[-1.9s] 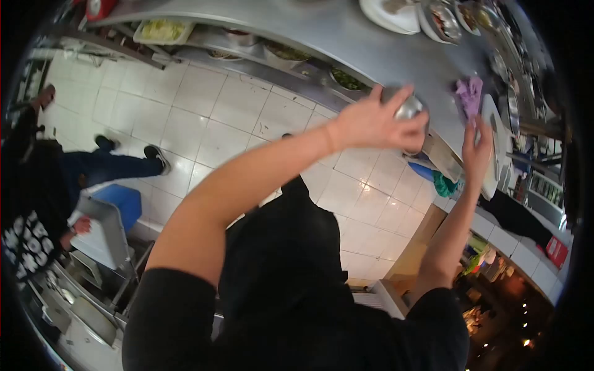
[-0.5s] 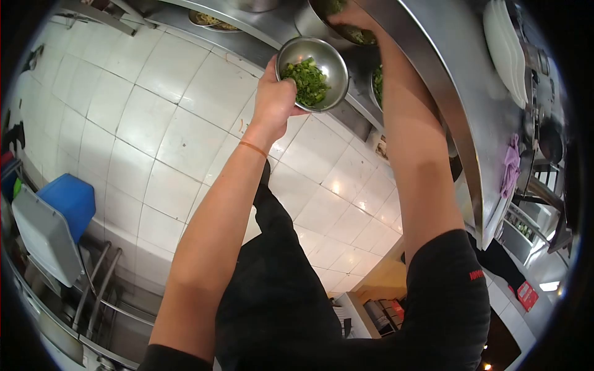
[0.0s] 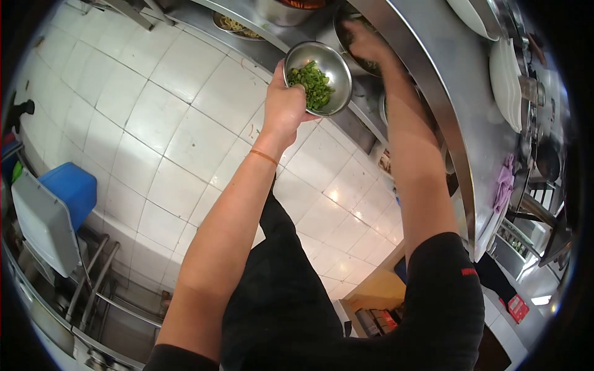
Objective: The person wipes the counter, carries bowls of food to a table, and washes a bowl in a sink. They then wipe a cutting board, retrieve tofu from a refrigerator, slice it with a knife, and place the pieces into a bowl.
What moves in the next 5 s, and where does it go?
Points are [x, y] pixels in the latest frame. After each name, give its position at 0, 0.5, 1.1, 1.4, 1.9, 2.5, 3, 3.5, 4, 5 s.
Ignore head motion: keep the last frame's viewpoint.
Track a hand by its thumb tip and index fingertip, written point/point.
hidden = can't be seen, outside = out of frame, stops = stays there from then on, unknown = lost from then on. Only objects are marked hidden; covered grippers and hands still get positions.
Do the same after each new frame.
small steel bowl for green vegetables: [317, 79] [319, 80] [293, 127] [352, 54] hidden hidden hidden hidden hidden hidden
purple cloth: [504, 184] [504, 184] [504, 184] [504, 184] [504, 184] [504, 184] [504, 184] [504, 184] [492, 146] [508, 214]
square white dish of meat stir-fry: hidden hidden [522, 100] [522, 100] [522, 100] [522, 100] [522, 100] [522, 100] [522, 100] [529, 122]
handful of shredded lettuce: [364, 56] [371, 53] [289, 129] [450, 23] hidden hidden hidden hidden hidden hidden
left hand: [302, 88]/[294, 59] [301, 90]/[297, 60] [260, 126]/[263, 78] [227, 66]/outside unknown
right hand: [349, 30]/[348, 20] [405, 52]/[415, 41] [303, 125]/[291, 112] [358, 92]/[321, 69] unknown

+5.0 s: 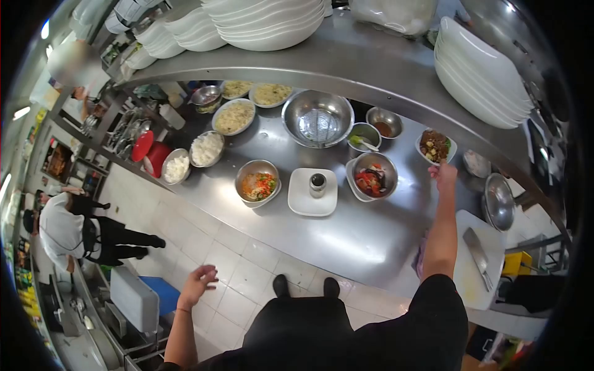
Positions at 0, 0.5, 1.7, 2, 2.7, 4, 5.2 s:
square white dish of meat stir-fry: [435, 147] [263, 194] [140, 173] [118, 195] [71, 201] [62, 200] [60, 224]
round white bowl of fried rice: [234, 117] [234, 117] [245, 116] [181, 134] [93, 177] [62, 212] [58, 215]
left hand: [215, 273]/[216, 268] [227, 208]/[257, 197] [130, 188]/[150, 177] [113, 209]/[128, 198] [69, 214]/[74, 205] [63, 209]/[66, 206] [63, 218]/[67, 217]
right hand: [440, 157]/[435, 159] [313, 211]/[306, 216] [263, 120]/[267, 121] [195, 131]/[200, 131] [103, 171]/[104, 173] [67, 212]/[68, 213] [87, 204]/[89, 205]

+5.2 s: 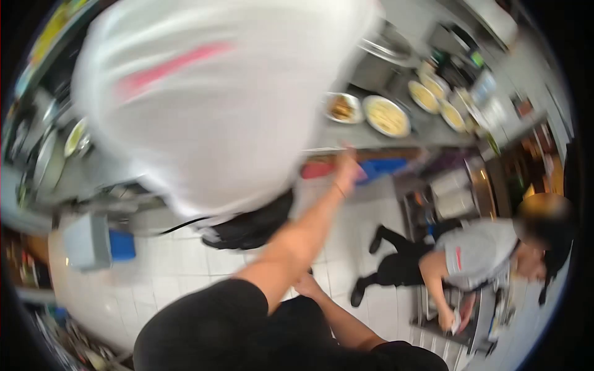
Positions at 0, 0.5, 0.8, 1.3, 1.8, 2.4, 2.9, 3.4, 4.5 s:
round white bowl of fried rice: hidden hidden hidden hidden hidden hidden hidden [48, 323] [43, 247]
left hand: [345, 144]/[352, 157] [94, 365]/[98, 364] outside [136, 359]/[139, 357] unknown
right hand: [291, 276]/[290, 275] [212, 261]/[217, 258] [125, 266]/[128, 262] unknown

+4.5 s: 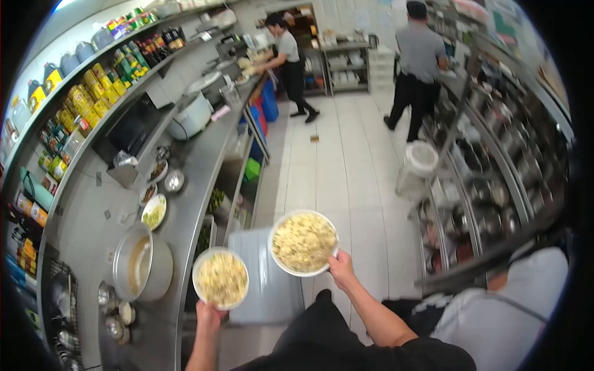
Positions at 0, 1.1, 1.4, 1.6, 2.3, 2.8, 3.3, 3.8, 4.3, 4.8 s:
round white bowl of fried rice: [222, 278] [257, 96] [249, 87] [244, 88] [239, 87] [239, 87] [239, 87] [239, 87] hidden hidden
round white bowl of fried rice: [303, 242] [289, 83] [279, 76] [277, 75] [259, 66] [256, 69] [254, 72] [251, 71] hidden hidden
left hand: [217, 301]/[217, 286] [255, 105]/[255, 106] [250, 93]/[249, 95] [246, 92]/[245, 95] [247, 84]/[247, 84] [243, 79]/[242, 82] [310, 134]/[309, 140] [334, 141]/[333, 146] [338, 188]/[340, 193] [375, 188]/[378, 186]
right hand: [326, 255]/[322, 250] [305, 91]/[302, 92] [294, 82]/[292, 83] [290, 81]/[289, 82] [268, 73]/[266, 75] [261, 76]/[260, 78] [258, 76]/[258, 78] [269, 108]/[271, 110] [259, 159]/[254, 168] [388, 303]/[389, 319]

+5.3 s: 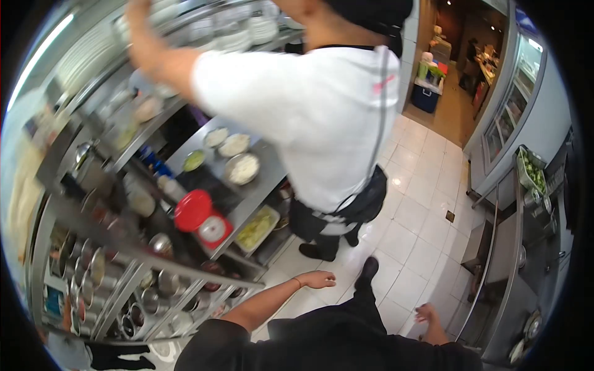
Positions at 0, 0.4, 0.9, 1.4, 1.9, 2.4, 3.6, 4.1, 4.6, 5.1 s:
small steel bowl for diced meat: hidden hidden hidden [189, 137] [189, 137] [189, 137] [184, 142] [188, 135] [194, 125] [237, 110]
purple cloth: hidden [352, 79] [352, 79] [327, 82] [306, 83] [301, 93] hidden hidden [228, 135] [255, 149]
left hand: [333, 284]/[330, 282] [414, 184]/[409, 172] [393, 152]/[381, 150] [356, 123]/[354, 127] [318, 101]/[316, 103] [274, 95]/[273, 97] [174, 149]/[173, 151] unknown
right hand: [413, 307]/[416, 308] [412, 187]/[413, 190] [351, 86]/[347, 85] [330, 84]/[325, 80] [311, 84]/[305, 82] [299, 91]/[293, 91] [187, 141]/[184, 142] unknown

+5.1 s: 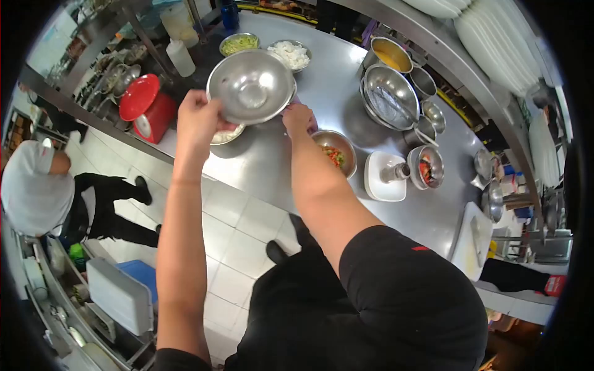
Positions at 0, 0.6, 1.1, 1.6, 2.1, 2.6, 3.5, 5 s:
small steel bowl for diced meat: [251, 87] [249, 223] [388, 247] [425, 238] hidden hidden hidden [421, 244]
purple cloth: [310, 125] [260, 207] [426, 249] [457, 218] [340, 88] [329, 98] [307, 121] [411, 238]
steel bowl of white rice: [290, 55] [290, 55] [290, 55] [290, 55] [299, 50] [285, 26] stops
left hand: [219, 101]/[215, 100] [233, 225]/[228, 223] [367, 240]/[364, 228] [276, 56]/[275, 60] [286, 54]/[282, 49] [281, 28]/[275, 30] [219, 182]/[226, 186] [385, 240]/[382, 234]
right hand: [282, 109]/[281, 106] [255, 212]/[240, 205] [440, 239]/[431, 228] [469, 215]/[463, 203] [339, 74]/[341, 72] [283, 65]/[277, 63] [283, 112]/[294, 96] [407, 255]/[409, 243]

